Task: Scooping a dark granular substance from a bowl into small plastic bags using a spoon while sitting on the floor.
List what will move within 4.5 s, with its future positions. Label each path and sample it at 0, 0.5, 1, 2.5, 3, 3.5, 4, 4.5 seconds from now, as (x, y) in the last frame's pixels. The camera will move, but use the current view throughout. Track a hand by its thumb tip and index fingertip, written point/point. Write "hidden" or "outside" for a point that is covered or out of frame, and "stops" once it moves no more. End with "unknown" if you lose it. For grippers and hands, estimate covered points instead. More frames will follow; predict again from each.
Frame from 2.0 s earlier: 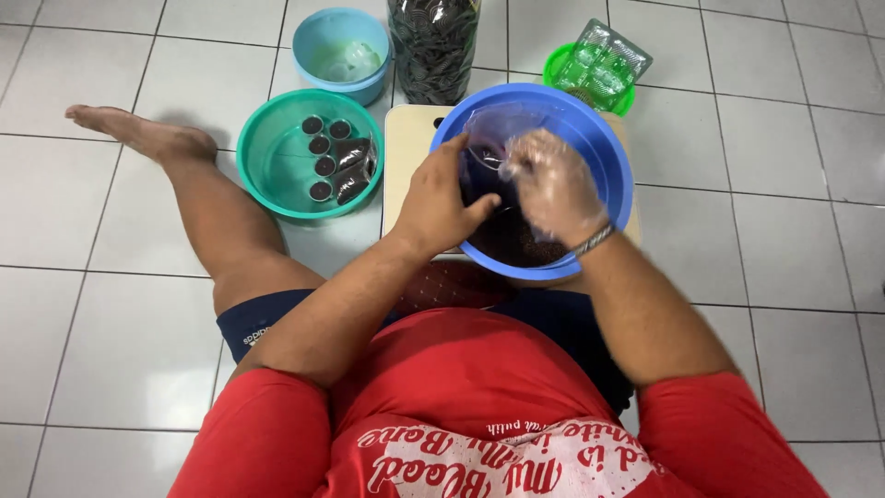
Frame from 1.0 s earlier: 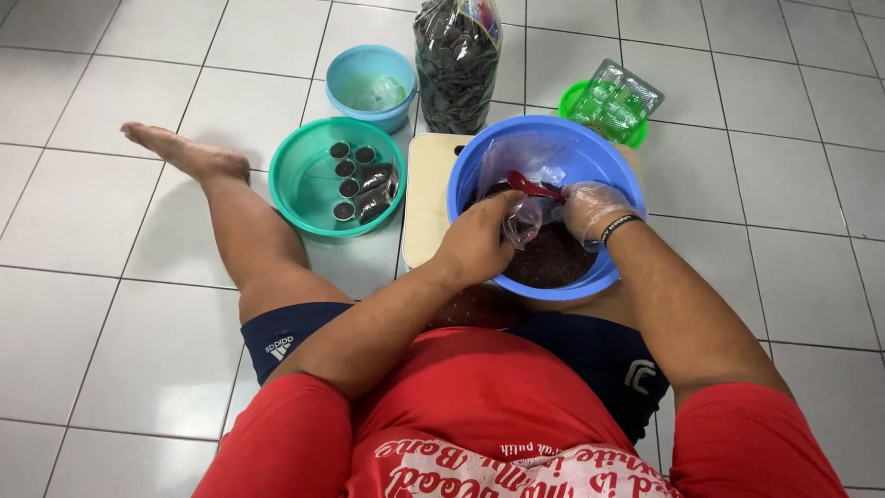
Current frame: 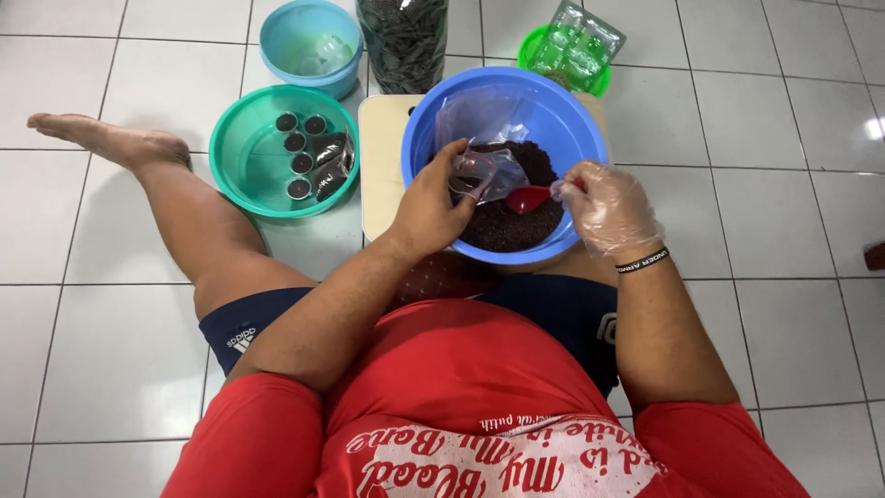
red plastic spoon: (539, 195) (534, 208) (565, 169) (567, 143) (523, 198) (563, 153) (533, 198) (554, 152)
right hand: (558, 186)/(563, 188) (532, 192)/(544, 207) (577, 149)/(579, 155) (574, 134)/(571, 143) (525, 185)/(524, 188) (571, 145)/(569, 146) (529, 186)/(530, 191) (566, 152)/(565, 157)

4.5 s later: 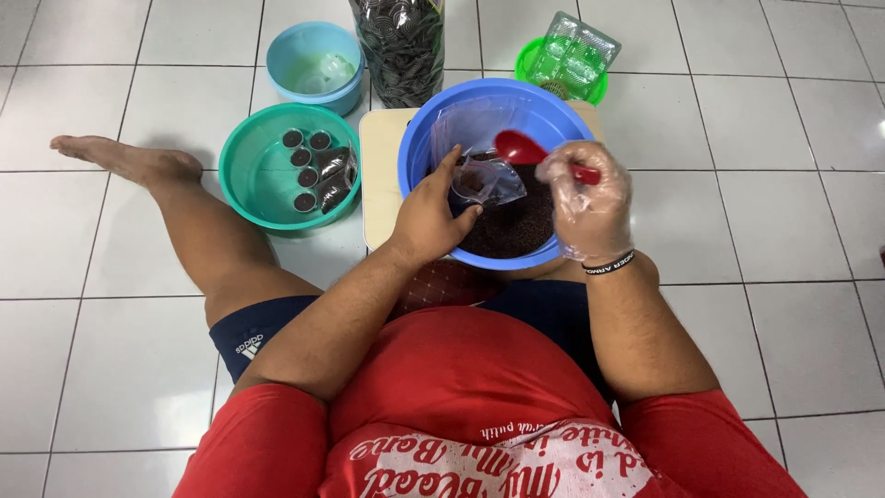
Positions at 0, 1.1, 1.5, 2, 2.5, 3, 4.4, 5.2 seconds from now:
red plastic spoon: (542, 158) (548, 163) (536, 173) (524, 208) (548, 162) (514, 216) (536, 202) (518, 238)
small clear zip bag with dark granules: (473, 181) (474, 181) (471, 177) (471, 178) (476, 180) (475, 178) (455, 184) (444, 182)
left hand: (477, 210)/(457, 144) (476, 210)/(461, 146) (474, 201)/(459, 143) (475, 200)/(464, 146) (476, 207)/(464, 145) (475, 205)/(462, 143) (450, 157)/(457, 154) (433, 162)/(434, 157)
right hand: (553, 157)/(552, 162) (556, 154)/(554, 162) (543, 166)/(542, 164) (520, 206)/(520, 205) (564, 156)/(565, 156) (511, 210)/(515, 211) (533, 196)/(537, 196) (502, 188)/(512, 184)

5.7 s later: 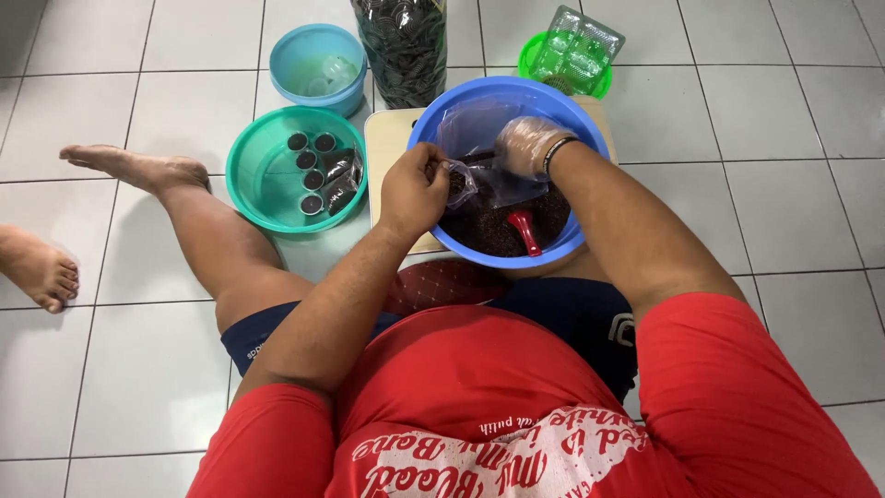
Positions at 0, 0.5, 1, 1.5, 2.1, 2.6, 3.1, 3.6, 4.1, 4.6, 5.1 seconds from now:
red plastic spoon: (526, 230) (526, 230) (526, 230) (526, 230) (526, 230) (526, 230) (520, 251) (494, 244) (507, 205) (540, 207) (535, 210)
small clear zip bag with dark granules: (458, 184) (459, 181) (455, 182) (477, 186) (490, 183) (481, 179) (458, 165) (476, 176) (483, 177) stops
empty clear zip bag: (509, 180) (496, 126) hidden hidden hidden hidden hidden hidden hidden hidden hidden
left hand: (443, 167)/(444, 163) (444, 165)/(446, 165) (442, 156)/(444, 155) (466, 161)/(466, 160) (501, 219)/(474, 146) (501, 214)/(479, 176) (486, 187)/(457, 155) (488, 196)/(472, 159) (483, 205)/(471, 168) stops
right hand: (495, 163)/(503, 163) (497, 103)/(511, 111) (479, 185)/(476, 150) (475, 210)/(478, 182) (507, 181)/(514, 187) (516, 206)/(519, 200) (507, 242)/(506, 244) (490, 244)/(487, 238) (511, 201)/(513, 204) (536, 191)/(535, 187) (534, 188)/(535, 197)

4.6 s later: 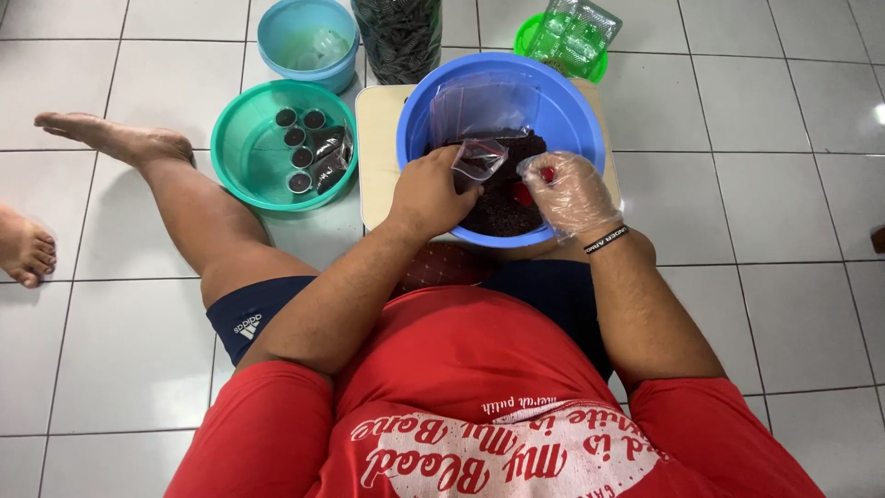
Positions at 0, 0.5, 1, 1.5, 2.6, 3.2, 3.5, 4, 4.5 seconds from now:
red plastic spoon: (532, 185) (527, 188) (521, 180) (493, 164) (488, 142) (482, 151) stops
small clear zip bag with dark granules: (476, 162) (476, 161) (465, 150) (432, 141) (433, 139) stops
large blue plastic basin: (501, 149) (501, 149) (497, 142) (464, 130) stops
left hand: (478, 188)/(466, 153) (476, 185)/(463, 151) (467, 176)/(454, 140) (442, 168)/(424, 132) (438, 160)/(422, 123) stops
right hand: (529, 172)/(528, 169) (527, 169)/(528, 178) (515, 161)/(517, 163) (490, 143)/(488, 146) (486, 122)/(489, 130) (481, 133)/(482, 135) (483, 133)/(482, 135) stops

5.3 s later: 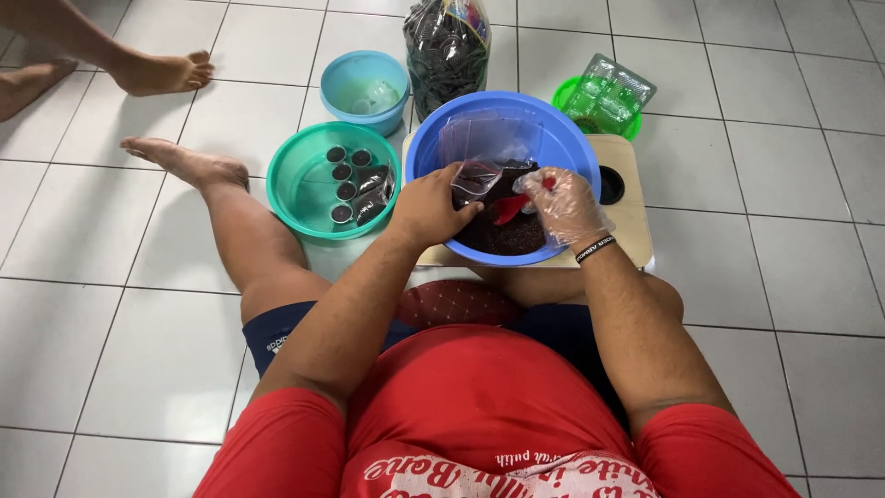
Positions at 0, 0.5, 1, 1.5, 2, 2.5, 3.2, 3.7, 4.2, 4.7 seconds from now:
red plastic spoon: (524, 199) (542, 154) (523, 193) (533, 181) (543, 148) (520, 200) (541, 171) (524, 195) stops
right hand: (524, 180)/(523, 187) (571, 144)/(565, 146) (521, 176)/(523, 180) (546, 160)/(543, 163) (564, 144)/(556, 151) (519, 183)/(522, 188) (550, 158)/(545, 165) (522, 179)/(522, 182) stops

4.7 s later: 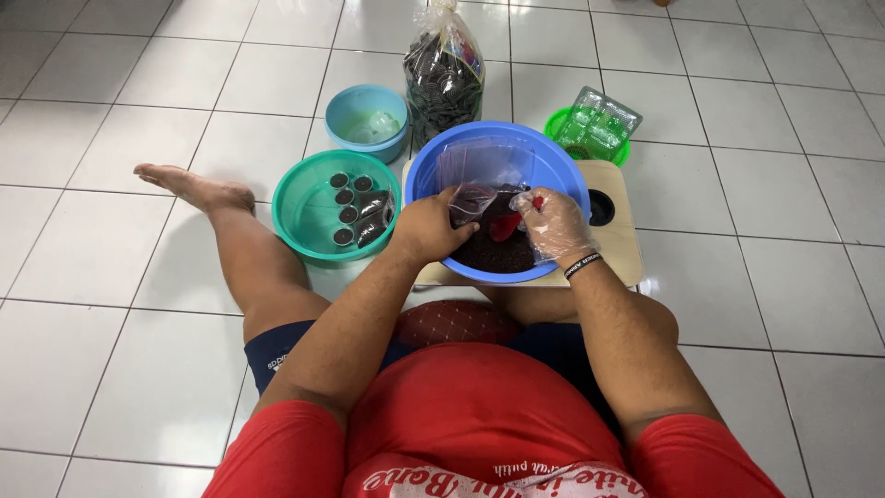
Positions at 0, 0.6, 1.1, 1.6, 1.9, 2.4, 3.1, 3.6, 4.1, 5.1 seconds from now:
red plastic spoon: (517, 217) (520, 211) (527, 203) (542, 185) (520, 181) (519, 223) (524, 179) (515, 231) (532, 183) (520, 213)
right hand: (520, 201)/(522, 206) (532, 196)/(533, 206) (539, 182)/(537, 191) (567, 167)/(561, 174) (536, 166)/(533, 175) (512, 210)/(515, 215) (535, 164)/(538, 173) (504, 219)/(508, 220) (550, 171)/(544, 174) (522, 204)/(524, 205)

